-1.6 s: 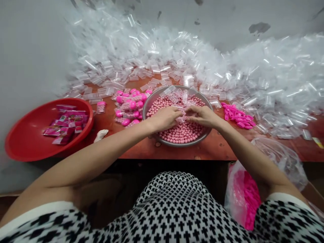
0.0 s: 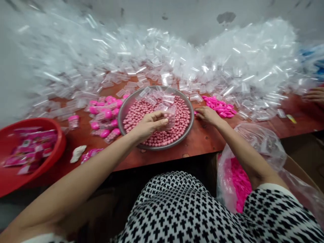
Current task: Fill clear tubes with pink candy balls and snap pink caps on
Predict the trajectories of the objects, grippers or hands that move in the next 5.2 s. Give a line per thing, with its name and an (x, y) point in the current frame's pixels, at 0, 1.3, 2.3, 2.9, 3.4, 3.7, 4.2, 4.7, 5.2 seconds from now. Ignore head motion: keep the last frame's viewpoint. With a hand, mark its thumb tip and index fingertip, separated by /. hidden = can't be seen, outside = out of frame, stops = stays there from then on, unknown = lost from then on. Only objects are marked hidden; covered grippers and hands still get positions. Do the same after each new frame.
clear plastic tube: (169, 119) (161, 127) (161, 127) (158, 127) hidden hidden hidden hidden hidden
pink flip cap: (196, 113) (166, 125) (166, 124) (165, 125) hidden hidden hidden hidden hidden
clear plastic tube: hidden hidden hidden hidden hidden (161, 108) (151, 120) (165, 120) (167, 123)
pink flip cap: hidden hidden hidden hidden hidden hidden hidden (210, 109) (204, 114)
left hand: (171, 121)/(171, 117) (163, 128)/(167, 128) (163, 129)/(167, 125) (161, 128)/(166, 124) (115, 98)/(108, 86) (163, 109)/(160, 110) (150, 118)/(150, 121) (173, 121)/(172, 122) (170, 123)/(172, 118)
right hand: (196, 114)/(195, 114) (167, 129)/(165, 127) (168, 121)/(165, 119) (160, 121)/(160, 124) (175, 107)/(172, 108) (180, 113)/(178, 112) (206, 104)/(203, 104) (211, 108)/(210, 109) (207, 117)/(208, 115)

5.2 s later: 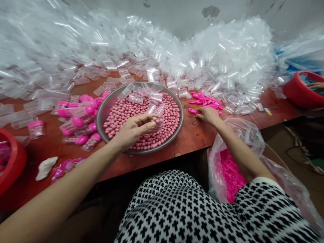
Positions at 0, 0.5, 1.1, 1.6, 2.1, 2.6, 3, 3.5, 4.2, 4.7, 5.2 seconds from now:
clear plastic tube: (155, 124) (159, 118) (162, 120) (164, 125) (166, 125) (166, 122) (111, 90) (81, 93) stops
pink flip cap: (193, 111) (193, 110) (169, 119) (169, 123) (176, 121) (172, 119) (115, 80) (86, 88) stops
clear plastic tube: hidden hidden hidden hidden hidden hidden hidden (151, 108) (158, 120) (155, 116) (155, 116)
pink flip cap: hidden hidden hidden hidden hidden hidden hidden hidden (204, 109) (195, 102) (188, 105)
left hand: (158, 124)/(160, 118) (149, 123)/(158, 117) (157, 129)/(161, 126) (156, 132)/(161, 129) (156, 131)/(160, 126) (154, 129)/(158, 123) (98, 92)/(95, 84) (155, 113)/(150, 108) (155, 123)/(156, 128) (161, 120)/(158, 114) (159, 121)/(160, 113)
right hand: (196, 114)/(197, 112) (191, 112)/(191, 112) (156, 127)/(150, 120) (158, 133)/(150, 127) (162, 124)/(159, 117) (149, 123)/(146, 126) (165, 94)/(157, 102) (179, 108)/(177, 109) (200, 98)/(199, 101) (195, 104)/(195, 103) (196, 110)/(187, 109)

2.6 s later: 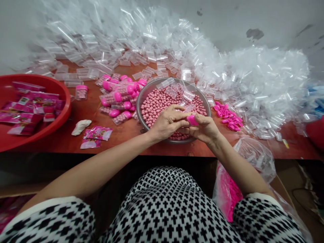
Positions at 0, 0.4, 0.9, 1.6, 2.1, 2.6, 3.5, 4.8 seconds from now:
clear plastic tube: (185, 122) (148, 78) (124, 73) stops
pink flip cap: (192, 120) (155, 71) (130, 70) stops
clear plastic tube: hidden hidden (182, 104) (184, 117) (191, 112) (190, 112) (190, 116) (182, 115)
pink flip cap: hidden hidden hidden (226, 121) (218, 112) (210, 113) hidden (193, 109)
left hand: (189, 122)/(194, 118) (158, 77)/(155, 70) (184, 110)/(181, 104) (181, 119)/(179, 123) (196, 117)/(192, 111) (194, 117)/(194, 111) (194, 119)/(195, 117) (187, 113)/(189, 111)
right hand: (194, 116)/(184, 117) (214, 96)/(198, 100) (217, 112)/(211, 112) (226, 109)/(224, 112) (218, 114)/(217, 113) (217, 119)/(209, 116) unknown

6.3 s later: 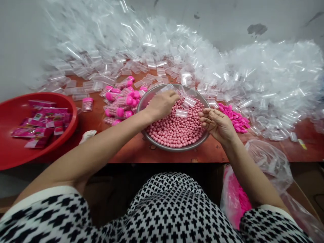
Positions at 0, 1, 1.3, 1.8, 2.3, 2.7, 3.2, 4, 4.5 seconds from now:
clear plastic tube: (176, 95) (189, 129) (197, 119) (191, 117) (186, 119) (187, 117) (183, 119) (191, 122) (193, 119)
pink flip cap: hidden (228, 122) (225, 119) (221, 133) (222, 133) (223, 135) (222, 135) (226, 137) (228, 131)
left hand: (173, 100)/(178, 100) (187, 129)/(184, 133) (199, 121)/(198, 119) (197, 122)/(193, 110) (189, 124)/(189, 120) (192, 123)/(188, 117) (178, 122)/(180, 126) (190, 126)/(188, 128) (199, 122)/(194, 114)
right hand: (209, 113)/(204, 111) (232, 122)/(227, 121) (226, 119)/(224, 120) (222, 126)/(222, 126) (223, 137)/(217, 135) (221, 137)/(223, 135) (219, 137)/(219, 133) (226, 133)/(223, 128) (228, 123)/(223, 117)

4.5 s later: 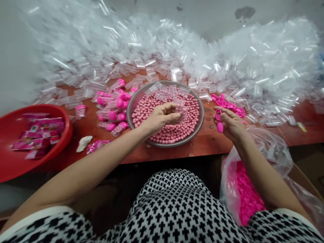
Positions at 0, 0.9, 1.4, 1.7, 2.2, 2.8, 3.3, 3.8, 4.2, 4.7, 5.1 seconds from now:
clear plastic tube: (179, 113) (168, 113) (170, 118) (169, 121) (163, 116) (168, 118) (134, 97) hidden hidden hidden hidden
pink flip cap: (219, 122) (182, 118) (176, 115) (176, 119) (173, 108) (176, 114) (139, 89) hidden hidden hidden hidden
clear plastic tube: hidden hidden hidden hidden hidden hidden hidden (170, 110) (175, 105) (179, 111) (182, 116)
left hand: (184, 115)/(182, 108) (171, 118)/(174, 116) (174, 121)/(177, 120) (173, 122)/(177, 120) (165, 110)/(170, 106) (171, 118)/(174, 114) (137, 94)/(140, 90) (169, 106)/(164, 106) (180, 109)/(175, 106) unknown
right hand: (218, 113)/(214, 108) (181, 123)/(174, 115) (172, 120)/(172, 111) (173, 125)/(175, 121) (185, 117)/(178, 102) (172, 110)/(172, 115) (184, 88)/(173, 102) (195, 104)/(191, 105) (238, 97)/(234, 100) (226, 107)/(223, 106) (218, 110)/(218, 109)

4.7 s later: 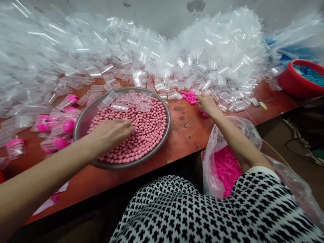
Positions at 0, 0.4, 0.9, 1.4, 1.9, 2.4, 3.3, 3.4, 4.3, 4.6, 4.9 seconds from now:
clear plastic tube: (144, 120) (148, 125) (134, 127) (133, 131) (133, 133) (131, 131) (120, 134) (124, 136) (114, 132) hidden hidden
pink flip cap: hidden (195, 111) (187, 120) (187, 120) (151, 135) (135, 127) (133, 126) (138, 127) (123, 122) hidden hidden
clear plastic tube: hidden hidden hidden hidden hidden hidden hidden hidden hidden (127, 114) (136, 109)
right hand: (198, 103)/(195, 102) (190, 108)/(191, 106) (192, 118)/(185, 116) (182, 116)/(182, 113) (144, 136)/(143, 125) (136, 132)/(130, 122) (141, 136)/(137, 116) (143, 133)/(142, 118) (122, 116)/(126, 124) (143, 113)/(147, 112) (155, 114)/(158, 112)

